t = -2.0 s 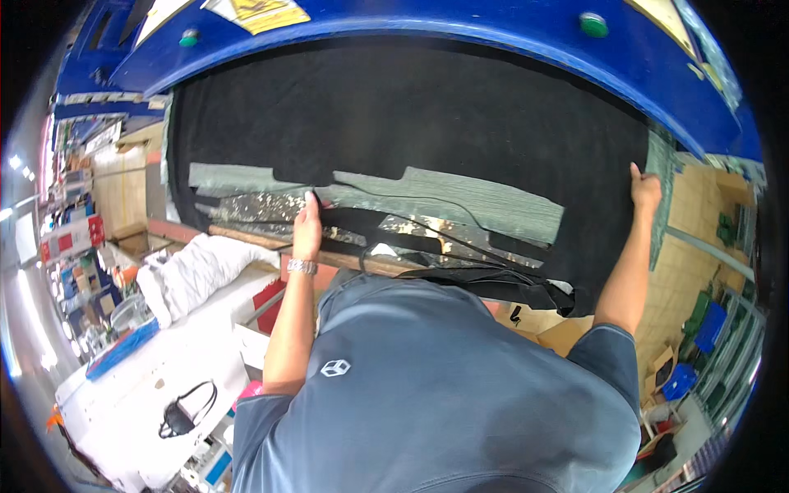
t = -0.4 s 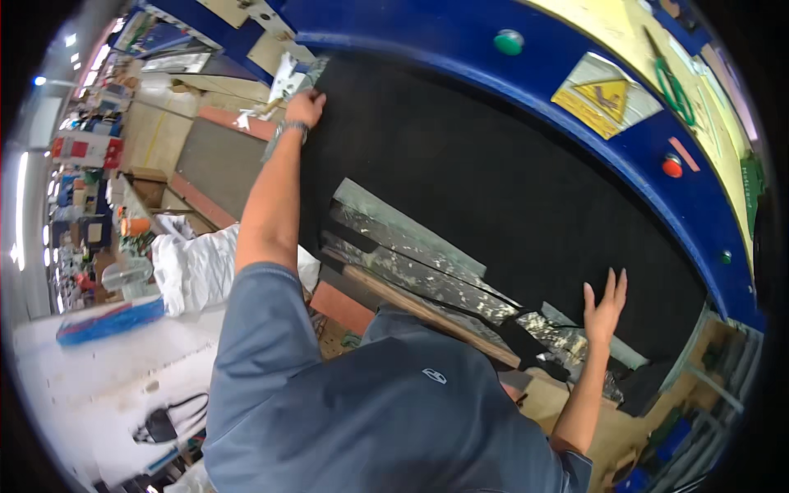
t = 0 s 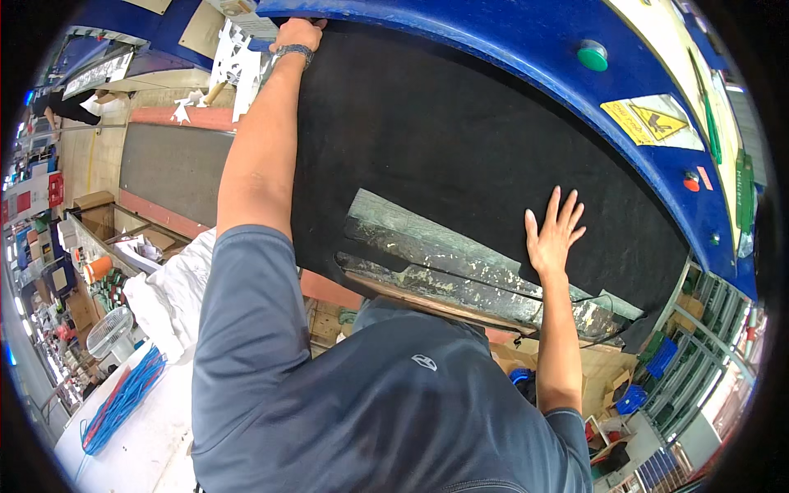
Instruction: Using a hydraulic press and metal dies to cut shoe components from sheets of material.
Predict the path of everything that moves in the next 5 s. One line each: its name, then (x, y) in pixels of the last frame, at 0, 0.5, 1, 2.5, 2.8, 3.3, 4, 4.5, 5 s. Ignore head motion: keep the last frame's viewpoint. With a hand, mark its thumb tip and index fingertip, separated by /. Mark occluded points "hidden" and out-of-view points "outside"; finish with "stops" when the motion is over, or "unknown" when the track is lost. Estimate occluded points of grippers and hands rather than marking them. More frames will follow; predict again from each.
black fabric sheet: (475, 148) (471, 153) (516, 175) stops
left hand: (321, 22)/(305, 19) (295, 76)/(281, 68) (268, 271)/(268, 268) (399, 390)/(398, 384) (386, 393)/(386, 388) (417, 381)/(415, 371) (416, 381)/(416, 373) (422, 376)/(421, 372) (423, 380)/(416, 373)
right hand: (528, 213)/(559, 189) (411, 184)/(431, 135) (406, 155)/(419, 112) (426, 308)/(428, 298) (424, 303)/(429, 292) (424, 309)/(430, 298) (420, 317)/(424, 306) stops

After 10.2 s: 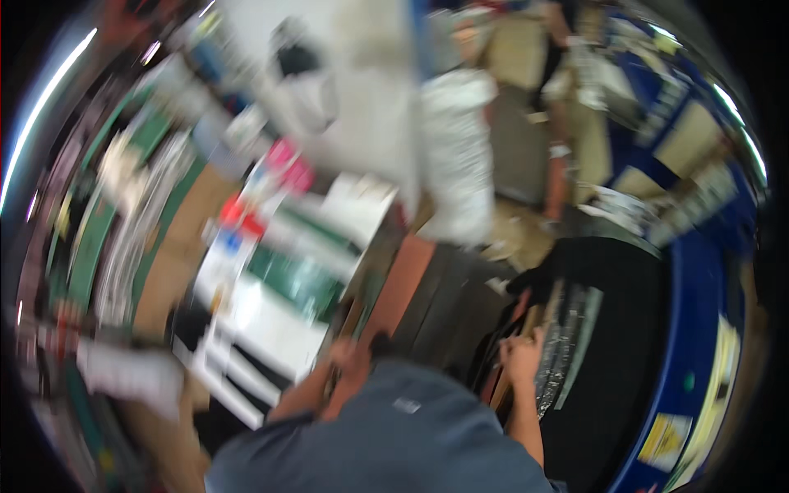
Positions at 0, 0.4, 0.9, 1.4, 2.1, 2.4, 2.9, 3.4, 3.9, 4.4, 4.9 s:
green metal cutting die: (320, 228) (320, 228) (320, 228) (326, 231) (329, 223) (419, 249) (567, 357) (597, 357) stops
green metal cutting die: (316, 235) (316, 235) (316, 235) (320, 235) (322, 228) (407, 252) (554, 356) (548, 358) (557, 349) (553, 355) (553, 355)
left hand: (360, 344)/(356, 344) (350, 360)/(353, 358) (319, 272)/(324, 270) (314, 220)/(317, 228) (324, 221)/(325, 219) (415, 244)/(418, 234) (560, 361)/(563, 350) (552, 341)/(552, 349) (558, 338)/(543, 352) (575, 299)/(565, 302) (596, 271)/(603, 269)
right hand: (505, 340)/(508, 345) (504, 339)/(509, 340) (487, 343)/(492, 343) (435, 403)/(440, 406) (434, 409)/(437, 413) (480, 354)/(487, 352) (542, 407)/(548, 403) (566, 418)/(566, 420) (572, 394)/(579, 393) (552, 427)/(579, 439) (546, 430)/(568, 435)

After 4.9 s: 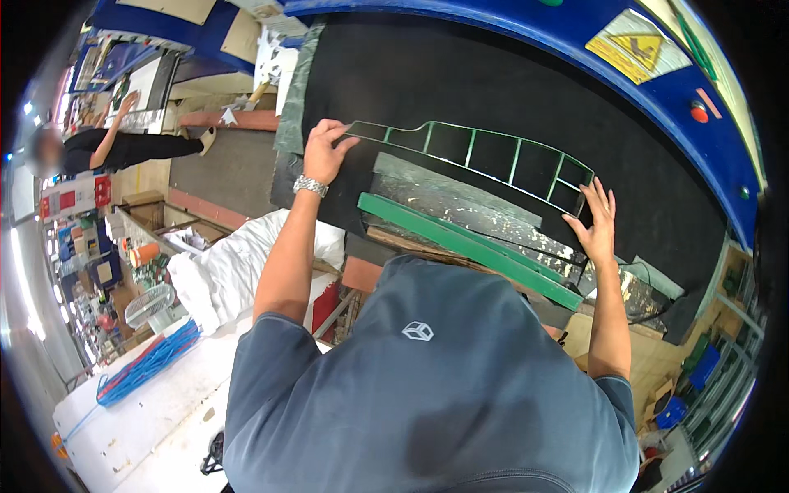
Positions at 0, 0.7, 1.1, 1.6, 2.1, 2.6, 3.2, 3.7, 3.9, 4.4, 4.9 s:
green metal cutting die: (471, 245) (471, 245) (471, 245) (471, 245) (471, 245) (458, 236) (458, 231) (455, 225) (452, 223) (449, 220) (445, 219)
left hand: (355, 141)/(350, 126) (348, 147)/(344, 134) (349, 145)/(345, 133) (350, 144)/(345, 132) (347, 150)/(338, 128) (485, 261)/(488, 241) (482, 242)/(467, 229) (486, 232)/(473, 221) (478, 223)/(467, 213) (476, 213)/(464, 210) (475, 213)/(465, 209)
right hand: (567, 216)/(582, 186) (560, 220)/(576, 188) (560, 222)/(577, 190) (560, 221)/(576, 188) (565, 231)/(585, 193) (541, 264)/(557, 230) (540, 251)/(545, 235) (532, 253)/(535, 242) (511, 243)/(512, 232) (487, 245)/(499, 244) (488, 244)/(499, 245)

